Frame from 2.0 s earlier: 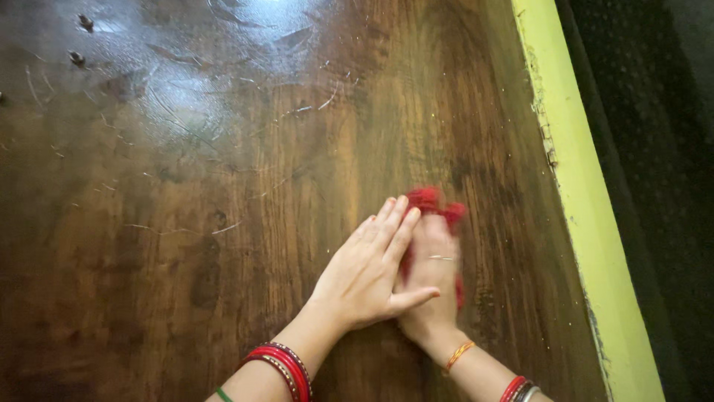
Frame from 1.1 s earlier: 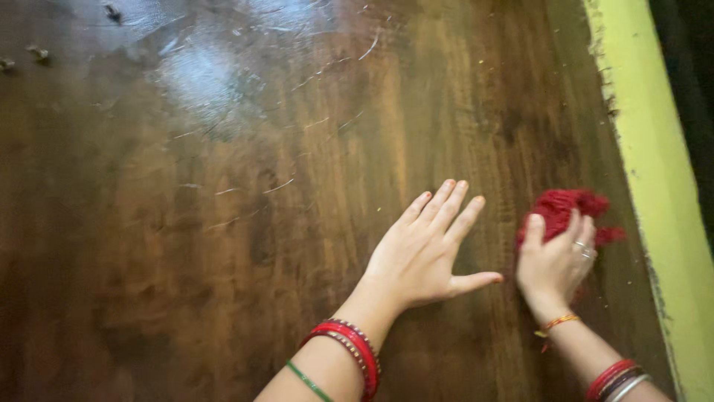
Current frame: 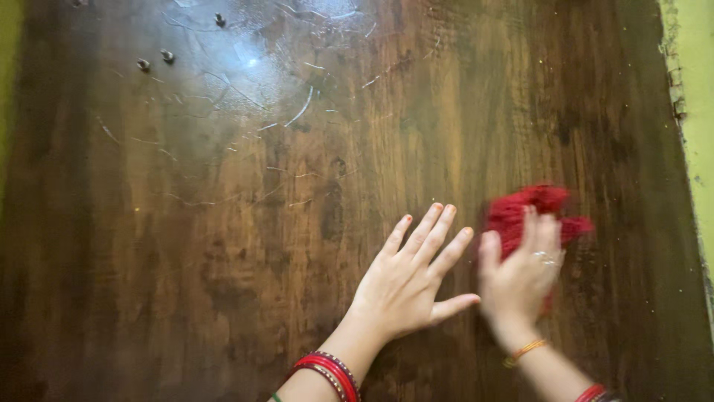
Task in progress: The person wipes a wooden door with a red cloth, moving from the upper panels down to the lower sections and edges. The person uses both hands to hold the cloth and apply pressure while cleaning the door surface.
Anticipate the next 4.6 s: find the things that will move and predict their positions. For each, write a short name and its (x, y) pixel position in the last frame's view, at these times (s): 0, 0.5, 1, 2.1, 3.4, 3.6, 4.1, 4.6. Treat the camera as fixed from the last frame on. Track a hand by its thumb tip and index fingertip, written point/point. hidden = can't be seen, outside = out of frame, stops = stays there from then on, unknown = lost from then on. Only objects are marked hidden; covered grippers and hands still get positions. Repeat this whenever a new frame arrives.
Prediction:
red cloth: (529, 226) (440, 200) (294, 255) (167, 214) outside outside outside outside
left hand: (477, 300)/(465, 226) (376, 306)/(358, 227) (293, 314)/(229, 236) (156, 397)/(75, 323) (36, 386)/outside (51, 394)/outside outside outside
right hand: (488, 236)/(532, 211) (433, 243)/(432, 192) (289, 320)/(253, 255) (205, 264)/(115, 221) outside outside outside outside

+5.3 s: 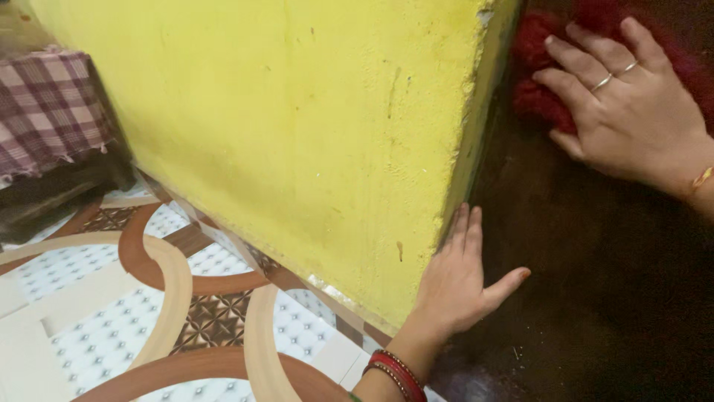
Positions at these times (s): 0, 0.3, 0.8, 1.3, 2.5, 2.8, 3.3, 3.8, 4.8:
red cloth: (586, 69) (516, 217) (521, 216) (504, 240) (543, 351) (500, 303) (577, 348) (696, 111) outside
left hand: (524, 273)/(466, 207) (521, 281)/(461, 215) (505, 313)/(450, 251) (503, 312)/(449, 251) (491, 334)/(456, 279) (493, 319)/(452, 272) (526, 334)/(480, 277) (629, 259)/(560, 188) outside
right hand: (557, 126)/(546, 67) (500, 259)/(478, 215) (521, 253)/(492, 212) (484, 272)/(472, 233) (565, 393)/(527, 365) (481, 340)/(459, 321) (581, 390)/(550, 366) (680, 189)/(650, 123) unknown

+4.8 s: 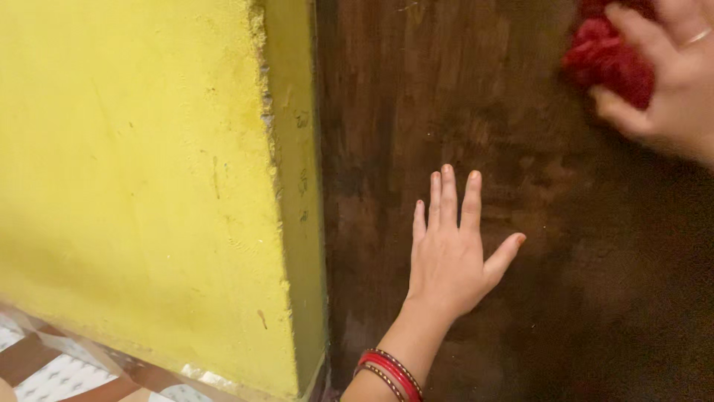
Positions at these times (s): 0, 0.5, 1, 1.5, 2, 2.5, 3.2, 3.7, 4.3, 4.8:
red cloth: (518, 222) (556, 250) (705, 55) (664, 221) outside outside outside outside outside outside
left hand: (519, 240)/(469, 172) (528, 276)/(489, 203) (587, 207)/(552, 124) (591, 237)/(571, 154) outside outside outside outside outside outside

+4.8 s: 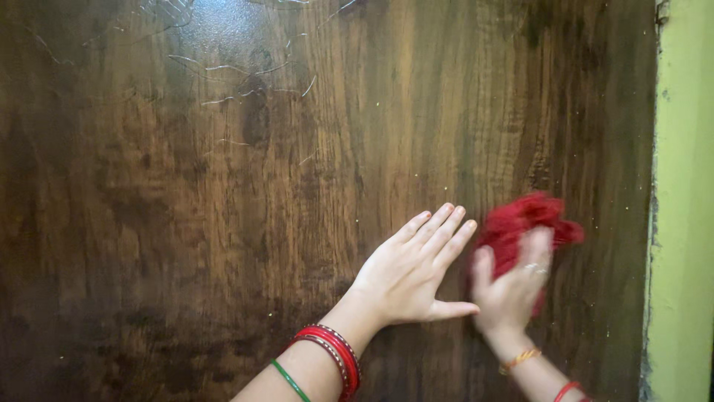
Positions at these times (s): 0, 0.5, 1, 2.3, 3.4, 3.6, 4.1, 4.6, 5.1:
red cloth: (522, 237) (567, 178) (533, 129) (634, 310) (617, 305) (618, 370) outside outside (577, 385)
left hand: (477, 310)/(466, 217) (545, 283)/(538, 192) (560, 287)/(556, 192) (548, 366)/(532, 274) (541, 386)/(525, 298) (540, 386)/(526, 298) (540, 388)/(526, 300) (536, 396)/(523, 311) outside/(526, 314)
right hand: (486, 250)/(534, 228) (537, 218)/(564, 176) (504, 150)/(547, 110) (616, 295)/(650, 308) (596, 299)/(634, 304) (604, 356)/(636, 362) (600, 392)/outside outside (579, 366)/(581, 354)

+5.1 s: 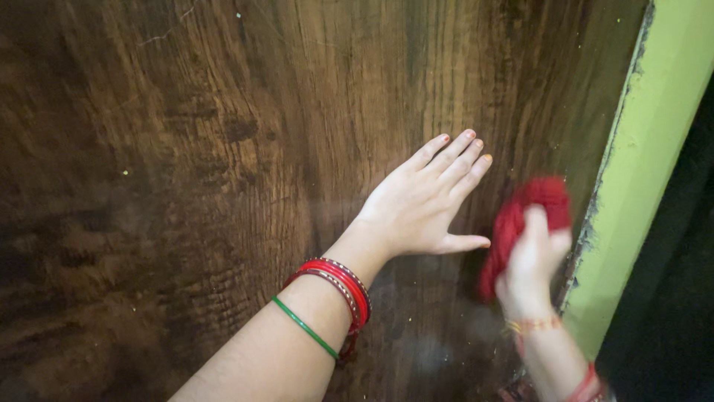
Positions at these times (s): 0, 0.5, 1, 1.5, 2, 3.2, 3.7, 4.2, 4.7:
red cloth: (527, 229) (531, 268) (527, 315) (539, 283) (527, 339) (489, 366) (510, 346) (431, 371) (408, 249)
left hand: (487, 245)/(482, 153) (472, 273)/(475, 201) (466, 316)/(466, 244) (461, 327)/(470, 252) (460, 327)/(467, 254) (456, 334)/(463, 257) (401, 395)/(410, 316) outside/(394, 335) (385, 362)/(363, 275)
right hand: (531, 211)/(535, 198) (520, 261)/(539, 266) (528, 296)/(522, 304) (536, 276)/(554, 277) (536, 319)/(532, 325) (487, 349)/(489, 362) (518, 325)/(518, 339) (402, 358)/(435, 357) (371, 275)/(418, 248)

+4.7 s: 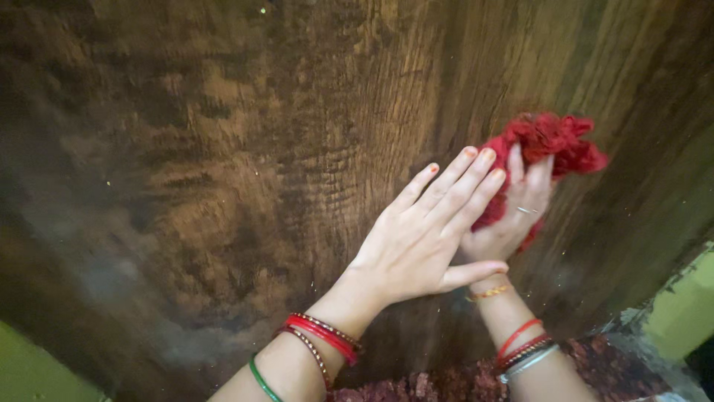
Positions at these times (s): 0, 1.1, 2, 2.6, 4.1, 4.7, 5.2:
red cloth: (535, 162) (486, 254) (437, 269) (504, 259) (407, 304) (266, 334) (174, 352)
left hand: (499, 270)/(492, 174) (473, 297)/(462, 199) (397, 331)/(380, 245) (367, 340)/(349, 265) (273, 347)/(215, 291) (198, 370)/(123, 324) outside/(112, 370)
right hand: (479, 187)/(551, 161) (426, 271)/(477, 246) (386, 292)/(417, 252) (470, 301)/(500, 247) (374, 336)/(399, 309) (267, 385)/(252, 368) outside/(170, 391)

